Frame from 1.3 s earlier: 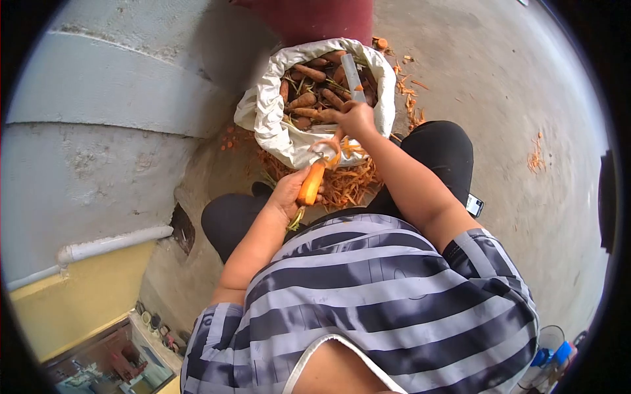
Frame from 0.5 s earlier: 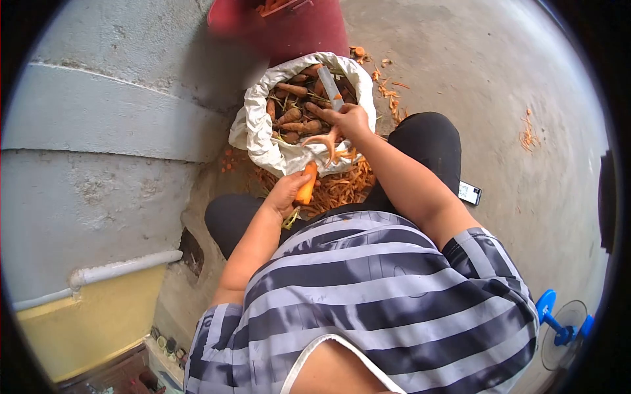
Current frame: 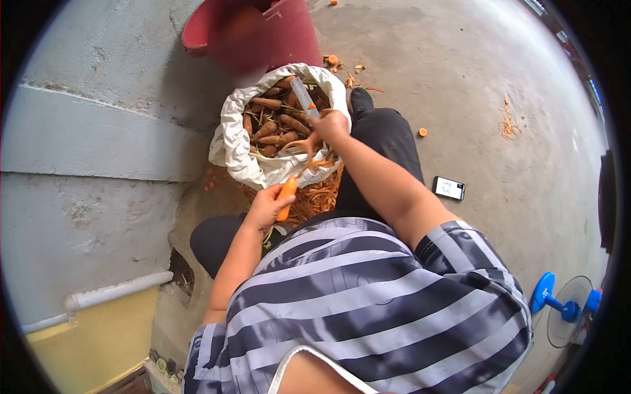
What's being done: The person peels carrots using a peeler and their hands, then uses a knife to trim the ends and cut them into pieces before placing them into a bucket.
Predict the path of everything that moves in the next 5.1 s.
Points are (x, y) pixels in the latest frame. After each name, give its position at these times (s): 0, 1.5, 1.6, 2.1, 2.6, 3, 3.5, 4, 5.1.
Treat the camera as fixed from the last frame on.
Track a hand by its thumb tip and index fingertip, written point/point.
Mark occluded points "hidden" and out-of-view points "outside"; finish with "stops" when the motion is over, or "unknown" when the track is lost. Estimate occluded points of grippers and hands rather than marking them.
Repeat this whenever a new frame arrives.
orange Y-shaped peeler: (307, 146) (285, 150) (281, 170) (263, 156) stops
large knife with black handle: (305, 99) (305, 99) (305, 99) (306, 103) (314, 104) (285, 116) (244, 161) (260, 165) (230, 177)
carrot: (286, 199) (253, 200) (252, 202) (232, 177) (238, 177) (237, 178) (242, 184) (249, 190) (246, 196)
left hand: (294, 197)/(294, 189) (249, 193)/(259, 188) (248, 193)/(259, 190) (226, 174)/(234, 170) (236, 174)/(241, 169) (237, 176)/(240, 167) (246, 189)/(248, 175) (256, 195)/(251, 183) (235, 184)/(244, 181)
right hand: (309, 121)/(320, 122) (273, 127)/(285, 131) (263, 138)/(275, 140) (304, 128)/(315, 115) (314, 126)/(325, 115) (280, 130)/(284, 123) (247, 187)/(255, 162) (252, 186)/(272, 177) (242, 211)/(250, 175)

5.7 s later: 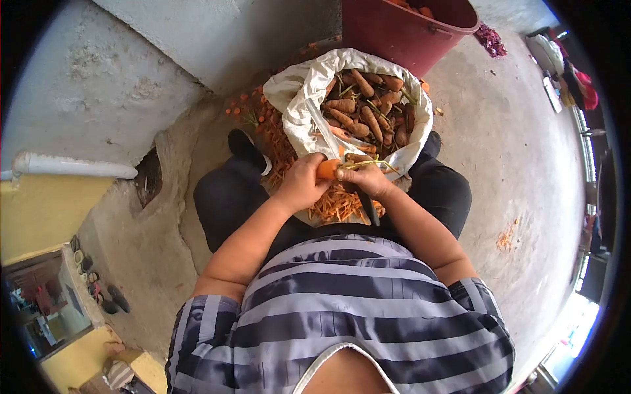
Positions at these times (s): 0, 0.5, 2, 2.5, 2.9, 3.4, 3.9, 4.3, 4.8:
orange Y-shaped peeler: (337, 132) (337, 132) (337, 132) (331, 129) (325, 127) (343, 111) (352, 133) (348, 133) (336, 148)
large knife with black handle: (329, 138) (336, 144) (382, 92) stops
carrot: (326, 169) (328, 170) (359, 12) hidden hidden hidden hidden hidden hidden
carrot: (341, 118) (341, 118) (341, 118) (341, 120) (304, 121) (298, 129) (323, 144) (323, 157) (331, 146)
left hand: (329, 179)/(326, 159) (327, 182)/(326, 170) (355, 14)/outside (337, 117)/(338, 125) (301, 102)/(309, 108) (293, 106)/(303, 113) (316, 122)/(330, 129) (324, 132)/(336, 142) (325, 128)/(339, 138)
right hand: (337, 174)/(340, 164) (329, 180)/(343, 154) (374, 109)/(392, 110) (344, 134)/(353, 123) (338, 136)/(338, 126) (355, 120)/(353, 110) (370, 105)/(376, 113) (359, 100)/(362, 104) (345, 111)/(348, 117)

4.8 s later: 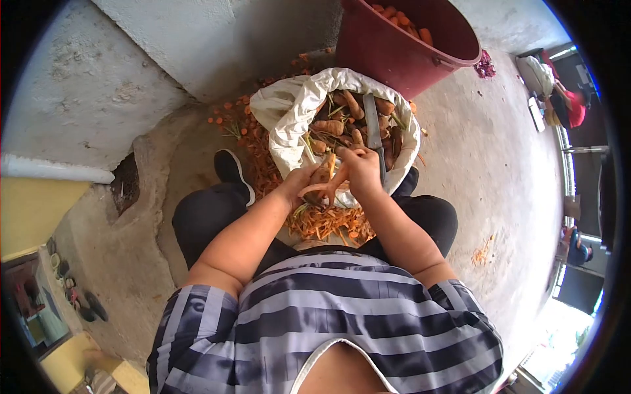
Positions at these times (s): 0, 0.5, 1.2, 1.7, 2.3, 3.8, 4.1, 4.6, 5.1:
orange Y-shaped peeler: (330, 185) (353, 151) (331, 181) (342, 170) (339, 176) (336, 172) (327, 180) (342, 167) (350, 153)
right hand: (341, 147)/(344, 152) (375, 124)/(373, 129) (341, 142)/(344, 146) (353, 136)/(357, 141) (352, 138)/(352, 143) (343, 133)/(348, 138) (332, 140)/(337, 145) (343, 132)/(345, 135) (363, 120)/(363, 125)

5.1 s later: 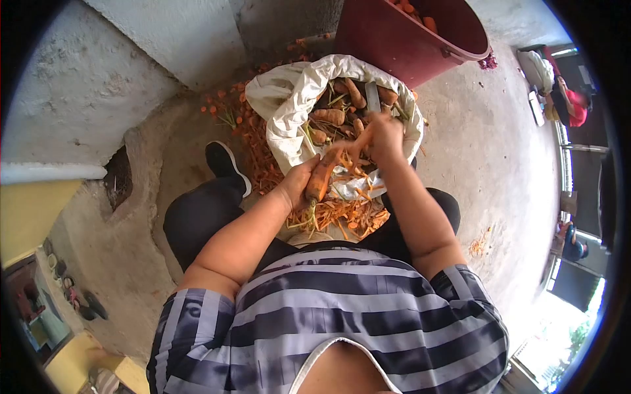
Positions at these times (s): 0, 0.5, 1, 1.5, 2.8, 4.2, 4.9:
orange Y-shaped peeler: (355, 147) (370, 124) (354, 140) (331, 170) (346, 133) (323, 126) (323, 126)
large knife with black handle: (373, 100) (373, 100) (373, 100) (373, 100) (373, 100) (397, 184) (382, 219)
carrot: (321, 175) (326, 174) (324, 179) (322, 180) (320, 174) (344, 175) (331, 194)
left hand: (320, 154)/(336, 162) (321, 157)/(337, 166) (321, 160)/(335, 169) (317, 161)/(330, 169) (317, 157)/(328, 163) (343, 190)/(344, 166) (338, 211)/(330, 188)
right hand: (369, 112)/(369, 118) (391, 98)/(391, 103) (371, 110)/(373, 114) (342, 132)/(343, 136) (357, 100)/(360, 104) (359, 181)/(363, 171) (355, 189)/(353, 199)

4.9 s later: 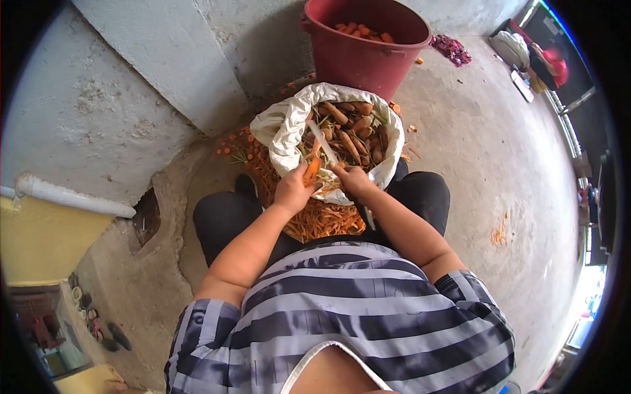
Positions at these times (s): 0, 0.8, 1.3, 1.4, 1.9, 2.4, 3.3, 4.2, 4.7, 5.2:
large knife with black handle: (328, 151) (306, 83) (298, 81) (303, 78) (313, 70) (310, 72) (315, 78) (315, 80) (305, 85) (304, 90)
carrot: (312, 171) (304, 127) (305, 130) (305, 125) (313, 122) (319, 128) (318, 127) (300, 117) (290, 119) (287, 124)
left hand: (320, 184)/(311, 168) (304, 112)/(316, 112) (303, 112)/(314, 111) (301, 105)/(315, 107) (321, 129)/(317, 119) (324, 133)/(322, 123) (309, 125)/(311, 122) (292, 99)/(304, 101) (278, 99)/(288, 103) (279, 100)/(283, 105)
right hand: (331, 166)/(336, 179) (311, 132)/(326, 119) (308, 131)/(323, 126) (310, 124)/(323, 124) (328, 121)/(323, 121) (321, 133)/(333, 116) (318, 127)/(337, 118) (330, 120)/(331, 106) (331, 137)/(327, 113) (333, 146)/(325, 120)

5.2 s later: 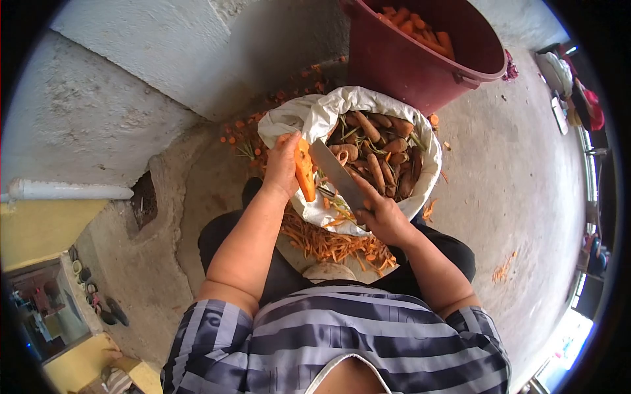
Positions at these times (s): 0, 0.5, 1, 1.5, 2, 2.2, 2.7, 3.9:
large knife with black handle: (338, 177) (338, 182) (332, 186) (334, 187) (329, 190) (334, 188) (349, 178) (351, 174)
carrot: (304, 169) (304, 172) (303, 164) (303, 172) (298, 159) (305, 161) (319, 162) (324, 146)
left hand: (294, 131)/(301, 136) (292, 131)/(302, 138) (281, 134)/(291, 138) (291, 136)/(294, 143) (282, 133)/(287, 136) (291, 130)/(292, 134) (316, 152)/(319, 152) (319, 138)/(327, 148)
right hand: (361, 216)/(358, 175) (361, 221)/(356, 180) (343, 226)/(344, 181) (353, 221)/(350, 179) (340, 222)/(342, 180) (344, 218)/(345, 178) (369, 211)/(364, 170) (363, 200)/(373, 194)

